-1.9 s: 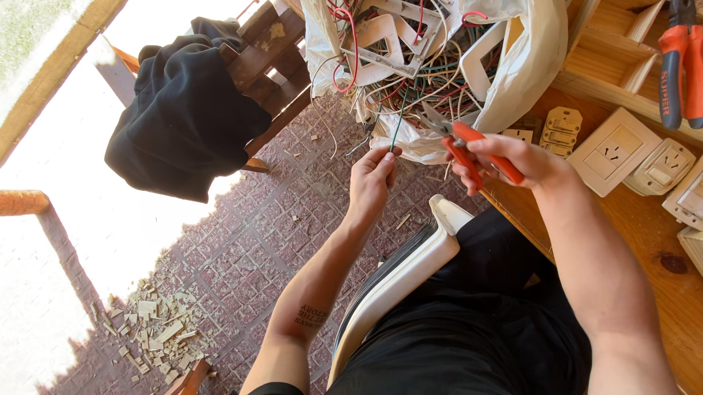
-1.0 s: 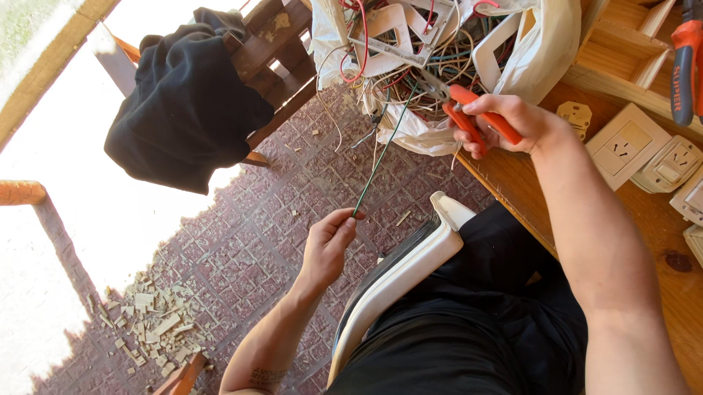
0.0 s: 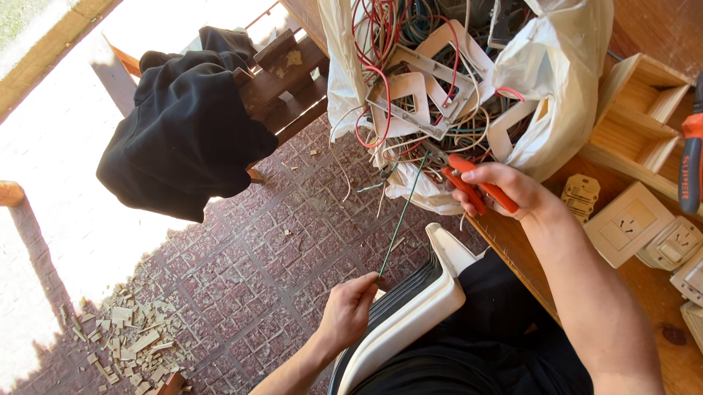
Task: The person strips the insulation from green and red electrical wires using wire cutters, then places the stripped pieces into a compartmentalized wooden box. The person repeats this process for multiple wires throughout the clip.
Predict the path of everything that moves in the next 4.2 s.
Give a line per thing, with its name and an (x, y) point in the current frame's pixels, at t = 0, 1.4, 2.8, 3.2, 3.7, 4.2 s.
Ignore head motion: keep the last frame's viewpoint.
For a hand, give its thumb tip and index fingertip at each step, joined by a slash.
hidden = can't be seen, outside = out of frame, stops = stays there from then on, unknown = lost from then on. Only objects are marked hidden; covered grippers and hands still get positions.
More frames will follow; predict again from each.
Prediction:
orange-handled cutters: (459, 172) (640, 366) (642, 388) outside (656, 389) outside
long green wire: (403, 215) (609, 306) outside outside outside outside
left hand: (375, 285)/(383, 285) (506, 307)/(508, 302) (689, 355)/(679, 348) (693, 369)/(687, 366) (678, 359)/(676, 356) (675, 360)/(674, 357)
right hand: (466, 177)/(456, 184) (629, 385)/(616, 354) outside/(615, 371) outside/(636, 381) outside/(628, 377) outside/(640, 379)

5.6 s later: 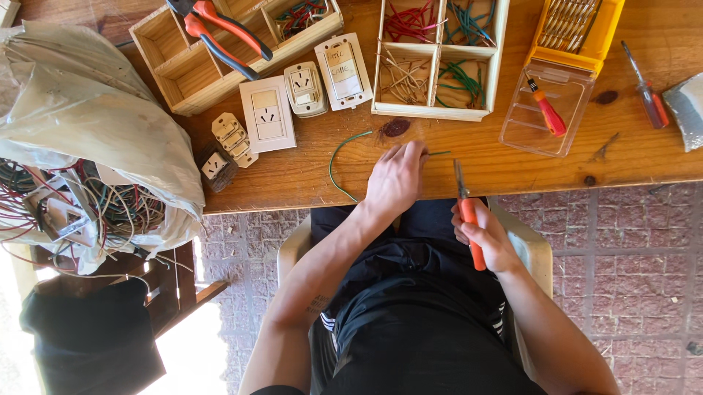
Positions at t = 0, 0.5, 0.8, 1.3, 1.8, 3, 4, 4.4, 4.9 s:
orange-handled cutters: (466, 208) (447, 199) (445, 197) (441, 195) (440, 198) (434, 199) (418, 145) stops
short green wire piece: (435, 154) (428, 163) (426, 164) (425, 160) (426, 159) (417, 156) (406, 165) (413, 177) (321, 157)
left hand: (425, 156)/(423, 154) (415, 167)/(422, 161) (422, 169)/(421, 166) (421, 163)/(416, 164) (418, 160)/(414, 164) (408, 156)/(413, 174) (402, 166)/(401, 162) (411, 180)/(410, 180) (315, 158)/(324, 160)
right hand: (465, 227)/(453, 211) (443, 219)/(431, 204) (441, 218)/(430, 206) (437, 218)/(430, 206) (435, 220)/(428, 208) (427, 223)/(426, 208) (428, 165)/(413, 159) (417, 179)/(412, 177) (411, 118)/(410, 109)

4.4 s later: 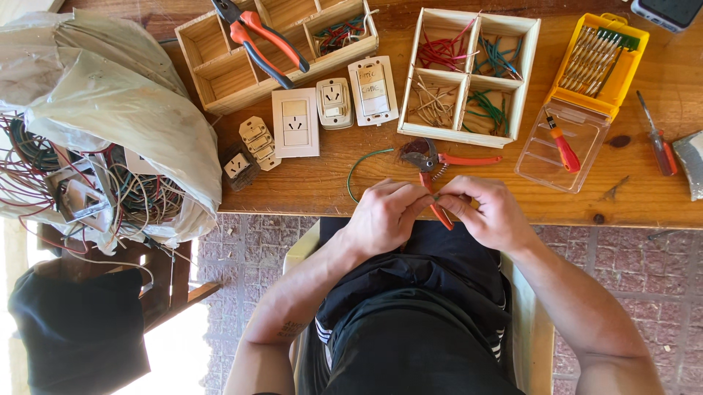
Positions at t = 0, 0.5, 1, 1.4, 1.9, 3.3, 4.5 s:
orange-handled cutters: (435, 169) (435, 169) (435, 169) (435, 169) (435, 169) (432, 222) (431, 222)
short green wire piece: (433, 196) (344, 168) (330, 164) (372, 178) (414, 189) stops
left hand: (431, 199)/(430, 199) (339, 169)/(347, 172) (329, 169)/(332, 169) (361, 175)/(367, 171) (403, 194)/(407, 182) (407, 194)/(408, 193) (400, 192)/(406, 195)
right hand: (436, 199)/(432, 197) (436, 141)/(436, 132) (345, 55)/(341, 29) (386, 183)/(382, 178) (422, 193)/(424, 189) (427, 240)/(428, 211) (424, 242)/(432, 212)

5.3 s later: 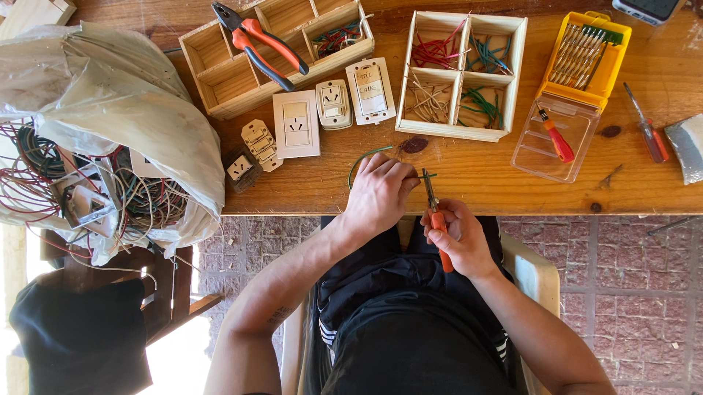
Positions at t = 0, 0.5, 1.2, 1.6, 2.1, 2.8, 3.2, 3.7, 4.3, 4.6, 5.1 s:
orange-handled cutters: (436, 216) (438, 217) (442, 210) (435, 175) stops
short green wire piece: (422, 177) (425, 177) (409, 160) (408, 170) (420, 186) (402, 181) (372, 161) (339, 157) (362, 165) (380, 171) (404, 188)
left hand: (418, 180)/(410, 177) (419, 180)/(414, 176) (401, 159)/(402, 158) (405, 174)/(402, 172) (416, 187)/(410, 187) (392, 182)/(392, 184) (368, 162)/(369, 163) (332, 159)/(337, 163) (355, 165)/(353, 166) (371, 172)/(370, 173) (398, 183)/(401, 194)
right hand: (430, 234)/(435, 207) (432, 234)/(436, 207) (429, 232)/(450, 191) (421, 188)/(437, 153) (428, 186)/(425, 192) (412, 182)/(409, 178) (391, 154)/(389, 152) (333, 34)/(338, 18) (368, 157)/(374, 176) (390, 168)/(390, 174) (434, 194)/(435, 190)

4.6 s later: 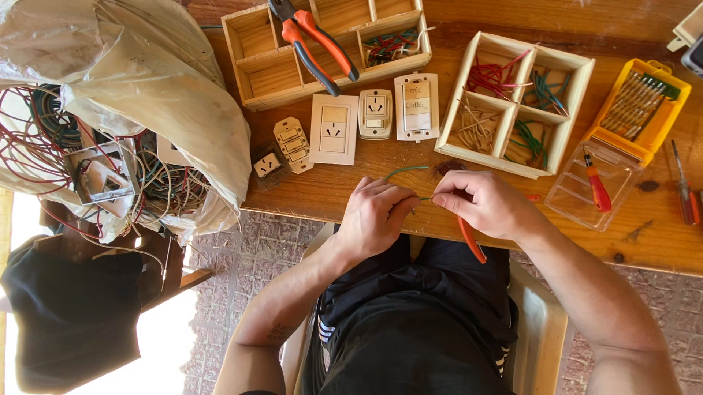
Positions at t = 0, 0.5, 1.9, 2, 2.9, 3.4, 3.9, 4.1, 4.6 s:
short green wire piece: (425, 199) (446, 218) (471, 229) (480, 233) (486, 226) (491, 222) (483, 210) (521, 161) hidden
left hand: (416, 199)/(415, 200) (442, 213)/(441, 223) (476, 236)/(475, 224) (469, 230)/(469, 223) (472, 226)/(466, 224) (473, 216)/(469, 219) (448, 202)/(448, 209) (433, 197)/(433, 200) (401, 189)/(396, 177)
right hand: (435, 196)/(433, 201) (479, 233)/(481, 228) (485, 229)/(483, 256) (493, 227)/(493, 257) (507, 226)/(491, 249) (510, 226)/(501, 234) (503, 219)/(499, 215) (534, 176)/(532, 172) (537, 158)/(555, 142)

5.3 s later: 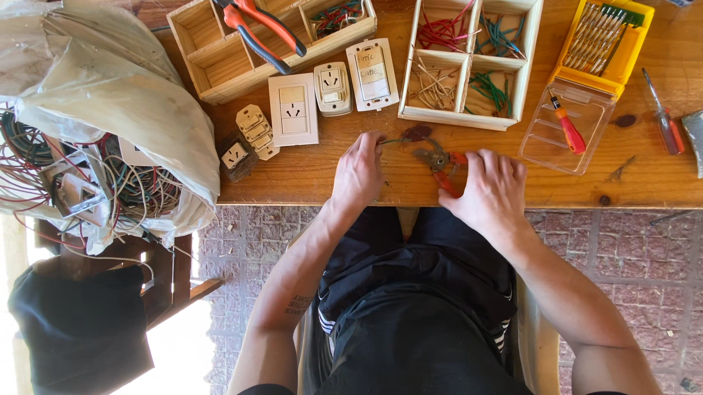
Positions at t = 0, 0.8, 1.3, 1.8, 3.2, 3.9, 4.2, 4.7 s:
orange-handled cutters: (444, 166) (436, 191) (426, 195) (418, 187) (463, 204) (449, 201) (442, 203) (438, 206)
long green wire: (383, 143) (392, 156) (414, 156) (399, 159) (369, 138) stops
short green wire piece: hidden hidden hidden hidden (434, 148) (433, 169) (432, 170) (424, 170)
left hand: (377, 146)/(382, 140) (394, 159)/(385, 142) (399, 165)/(400, 166) (394, 161)/(396, 163) (427, 158)/(423, 145) (430, 174)/(422, 170) (425, 171)/(419, 174) (413, 171)/(414, 174)
right hand: (436, 191)/(470, 155) (427, 188)/(420, 184) (416, 196)/(414, 189) (426, 184)/(408, 196) (490, 201)/(443, 200) (445, 207)/(436, 210) (438, 209)/(430, 205) (432, 215)/(425, 209)

